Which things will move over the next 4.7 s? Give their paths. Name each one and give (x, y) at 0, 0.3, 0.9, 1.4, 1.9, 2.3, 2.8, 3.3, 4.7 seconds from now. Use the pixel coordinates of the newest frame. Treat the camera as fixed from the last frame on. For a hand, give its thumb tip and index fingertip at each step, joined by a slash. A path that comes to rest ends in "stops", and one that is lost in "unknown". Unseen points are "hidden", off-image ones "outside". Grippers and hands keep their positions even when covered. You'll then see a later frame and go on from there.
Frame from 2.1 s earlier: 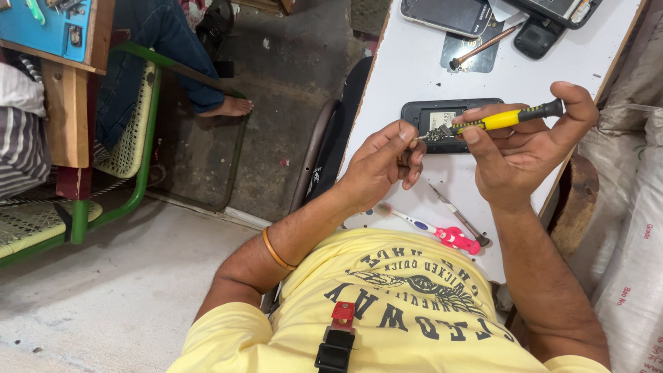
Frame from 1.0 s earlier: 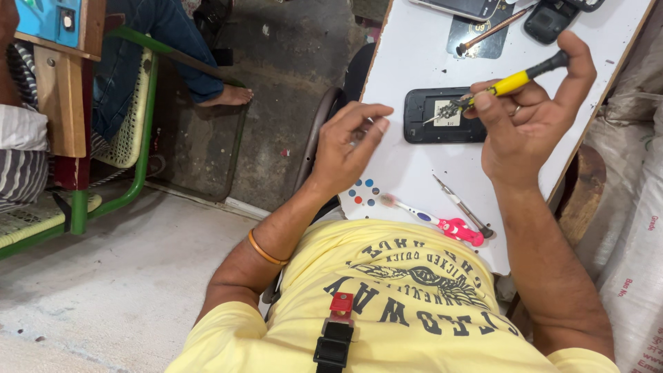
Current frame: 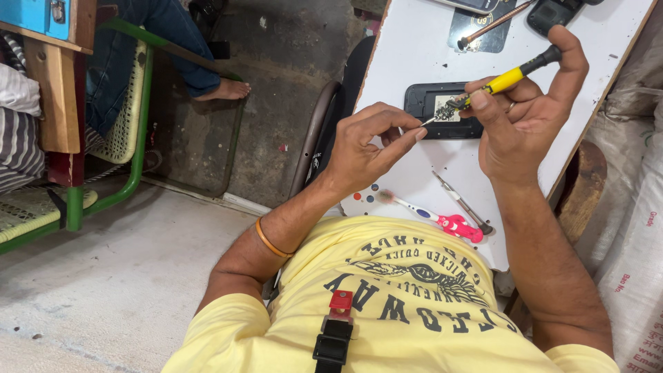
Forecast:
yellow and black screwdriver: (502, 83) (495, 103) (456, 111) (440, 120) (435, 124) (434, 122) (454, 109) (485, 82) (494, 94)
left hand: (419, 136)/(418, 127) (416, 132)/(416, 128) (376, 135)/(372, 119) (378, 138)/(374, 120) (379, 138)/(377, 122) (396, 145)/(393, 133) (395, 146)/(395, 132) (415, 152)/(413, 131) (408, 132)/(406, 125)
right hand: (477, 93)/(549, 43) (470, 114)/(553, 73) (436, 119)/(483, 87) (420, 124)/(454, 97) (415, 129)/(445, 103) (413, 127)/(445, 102) (433, 117)/(484, 76) (461, 93)/(519, 36) (472, 107)/(547, 62)

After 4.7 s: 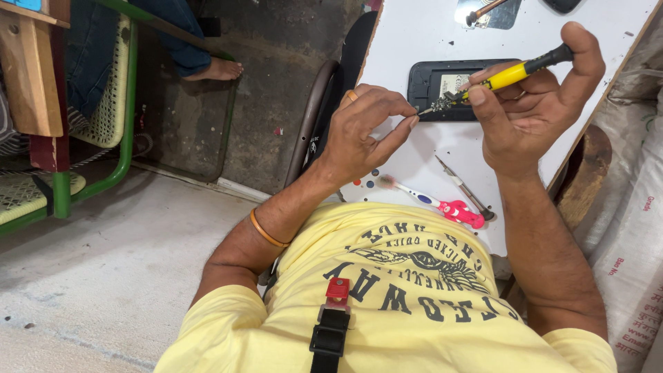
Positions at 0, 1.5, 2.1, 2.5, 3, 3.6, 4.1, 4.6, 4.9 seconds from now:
yellow and black screwdriver: (503, 79) (484, 89) (482, 86) (481, 89) (457, 110) (462, 95) (451, 98) stops
left hand: (413, 119)/(410, 112) (392, 121)/(388, 103) (411, 141)/(403, 121) (413, 135)/(408, 128) (402, 127)/(397, 125) (394, 128)/(391, 110) stops
right hand: (479, 92)/(562, 44) (456, 98)/(531, 52) (456, 97)/(528, 50) (456, 99)/(526, 52) (433, 121)/(491, 91) (441, 96)/(493, 62) (430, 101)/(472, 71) stops

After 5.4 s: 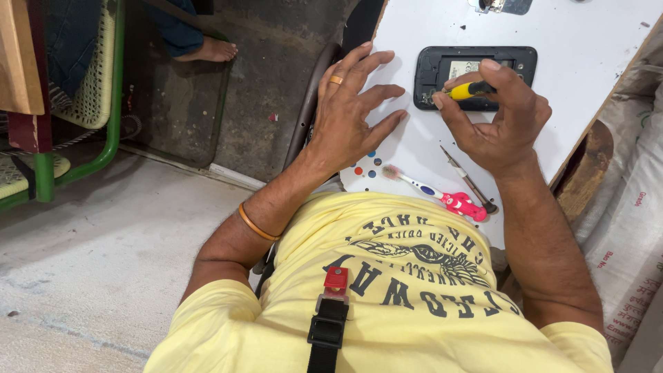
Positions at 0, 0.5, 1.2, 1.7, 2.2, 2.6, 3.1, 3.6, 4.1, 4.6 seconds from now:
yellow and black screwdriver: (461, 92) (457, 93) (449, 91) (447, 90) (453, 92) (452, 93) (454, 93) (457, 96) (459, 94) (448, 112)
black smartphone with open back and white label: (474, 77) (474, 77) (474, 77) (470, 81) (473, 80) (473, 78) (470, 79) (472, 81) (473, 83) (475, 100)
left hand: (403, 118)/(399, 99) (404, 119)/(401, 104) (404, 120)/(401, 102) (423, 125)/(432, 50) (425, 126)/(429, 58) (423, 125)/(432, 55) (422, 126)/(430, 55) (422, 128)/(429, 52) (423, 131)/(427, 58) (419, 138)/(429, 70)
right hand: (437, 95)/(483, 66) (433, 97)/(478, 66) (428, 99)/(464, 71) (425, 101)/(464, 66) (430, 102)/(469, 74) (425, 103)/(463, 75) (432, 105)/(472, 72) (433, 102)/(475, 74) (434, 98)/(480, 67) (429, 124)/(460, 91)

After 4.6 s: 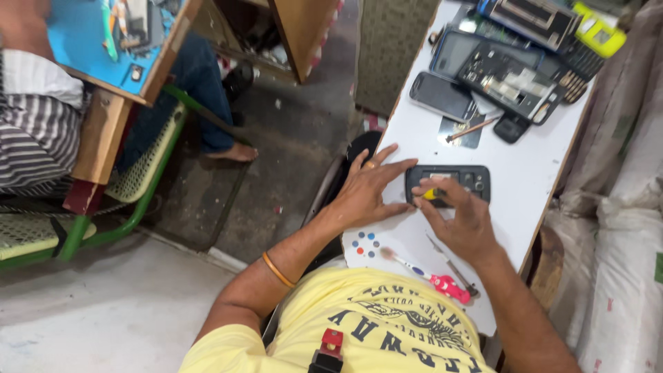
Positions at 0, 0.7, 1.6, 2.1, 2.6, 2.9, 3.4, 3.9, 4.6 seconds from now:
yellow and black screwdriver: (430, 194) (426, 196) (430, 195) (430, 196) (432, 196) (432, 196) (431, 196) (439, 178) (441, 173)
black smartphone with open back and white label: (448, 185) (452, 187) (457, 188) (456, 185) (455, 184) (455, 185) (455, 184) (451, 176) (451, 164)
left hand: (409, 212)/(414, 162) (411, 211)/(416, 162) (413, 211)/(418, 166) (414, 208)/(417, 164) (414, 210)/(415, 164) (413, 209)/(417, 163) (411, 207)/(416, 164) (413, 202)/(415, 151) (414, 196)/(416, 143)
right hand: (417, 202)/(437, 179) (412, 205)/(433, 186) (414, 199)/(433, 183) (415, 200)/(435, 184) (419, 200)/(436, 182) (416, 198)/(437, 182) (413, 197)/(434, 187) (426, 187)/(451, 160) (420, 177)/(450, 159)

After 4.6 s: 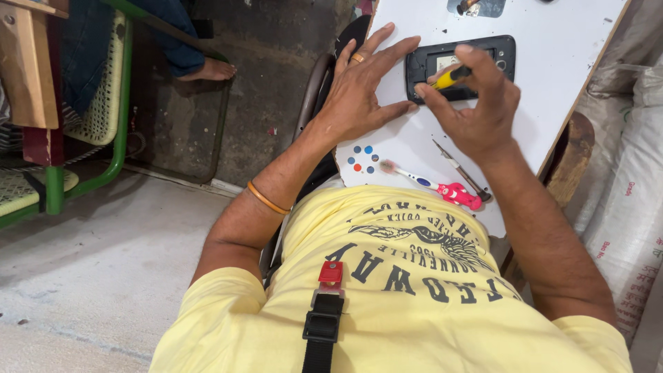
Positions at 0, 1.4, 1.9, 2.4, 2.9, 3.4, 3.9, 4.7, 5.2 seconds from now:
yellow and black screwdriver: (446, 79) (562, 55) (559, 64) (556, 69) (547, 66) (520, 77) (516, 80) (520, 78) (517, 85)
right hand: (419, 88)/(459, 55) (532, 69)/(629, 44) (529, 67)/(618, 39) (532, 69)/(618, 45) (530, 68)/(585, 35) (509, 84)/(552, 42) (507, 87)/(548, 48) (510, 90)/(551, 54) (506, 90)/(541, 57)

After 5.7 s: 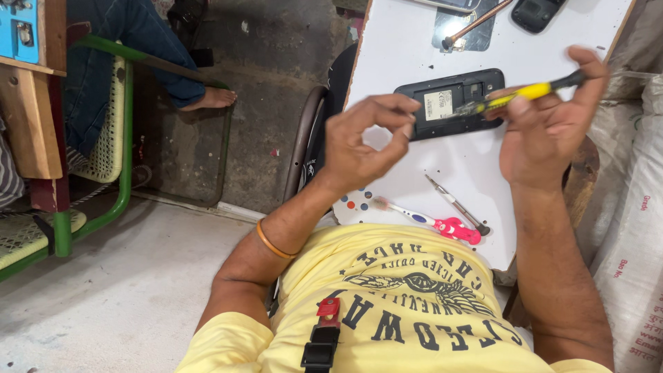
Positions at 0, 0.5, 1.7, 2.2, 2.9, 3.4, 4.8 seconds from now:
yellow and black screwdriver: (528, 93) (576, 76) (565, 86) (482, 143) (484, 148) (483, 150) (463, 70)
left hand: (405, 127)/(403, 125) (331, 110)/(323, 104) (381, 146)/(373, 141) (397, 161)/(390, 153) (397, 163)/(387, 158) (398, 163)/(386, 158) (399, 143)/(388, 110)
right hand: (518, 102)/(566, 64) (573, 88)/(575, 84) (548, 98)/(564, 89) (463, 148)/(518, 106) (464, 153)/(479, 130) (462, 157)/(474, 137) (451, 80)/(500, 36)

